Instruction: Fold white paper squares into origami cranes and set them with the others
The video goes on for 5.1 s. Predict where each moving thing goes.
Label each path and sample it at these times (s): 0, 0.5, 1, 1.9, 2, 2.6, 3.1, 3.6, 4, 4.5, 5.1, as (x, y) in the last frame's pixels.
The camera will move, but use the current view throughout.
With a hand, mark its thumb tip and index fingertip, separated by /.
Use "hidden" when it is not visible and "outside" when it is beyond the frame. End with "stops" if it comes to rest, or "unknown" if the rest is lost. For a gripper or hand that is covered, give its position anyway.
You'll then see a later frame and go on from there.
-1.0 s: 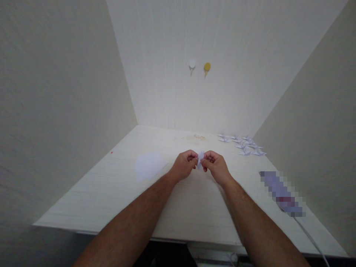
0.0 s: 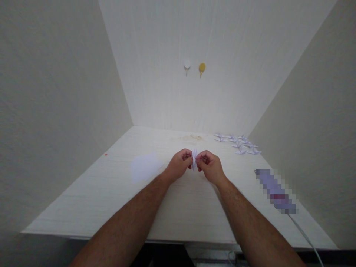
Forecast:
right hand: (197, 161)/(198, 160) (195, 159)/(199, 159) (195, 160)/(195, 160) (194, 158)/(196, 160) (195, 157)/(197, 160) (197, 156)/(201, 156) (196, 157)/(198, 158) (196, 157)/(198, 158) (201, 153)/(202, 154) (197, 155)/(198, 157) (195, 157)/(199, 159)

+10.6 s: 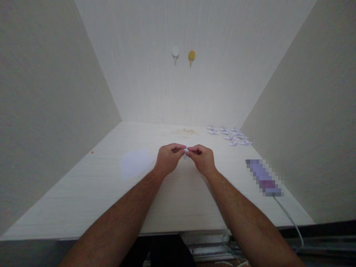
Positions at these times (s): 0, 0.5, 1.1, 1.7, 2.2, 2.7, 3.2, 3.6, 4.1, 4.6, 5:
right hand: (186, 151)/(188, 151) (186, 151)/(188, 151) (188, 150)/(191, 148) (189, 150)/(188, 152) (186, 151)/(188, 151) (187, 151)/(189, 153) (188, 150)/(190, 151) (187, 152)/(190, 154) (188, 153)/(192, 152) stops

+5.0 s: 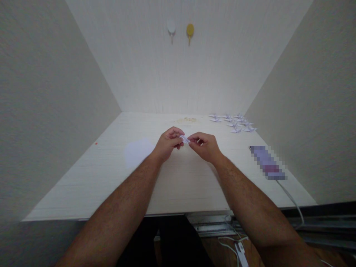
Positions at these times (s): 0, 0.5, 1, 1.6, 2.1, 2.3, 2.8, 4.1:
right hand: (191, 143)/(188, 140) (192, 141)/(188, 142) (191, 142)/(189, 144) (191, 140)/(191, 142) (193, 138)/(193, 140) (192, 138)/(193, 140) stops

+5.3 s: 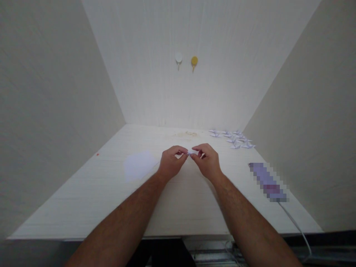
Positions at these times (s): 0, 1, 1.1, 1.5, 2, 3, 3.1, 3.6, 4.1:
right hand: (192, 154)/(192, 150) (193, 155)/(194, 157) (192, 155)/(194, 157) (191, 155)/(192, 157) (190, 156)/(192, 154) (191, 154)/(192, 151) (191, 154)/(191, 151) (190, 155)/(190, 150) (190, 156)/(189, 156)

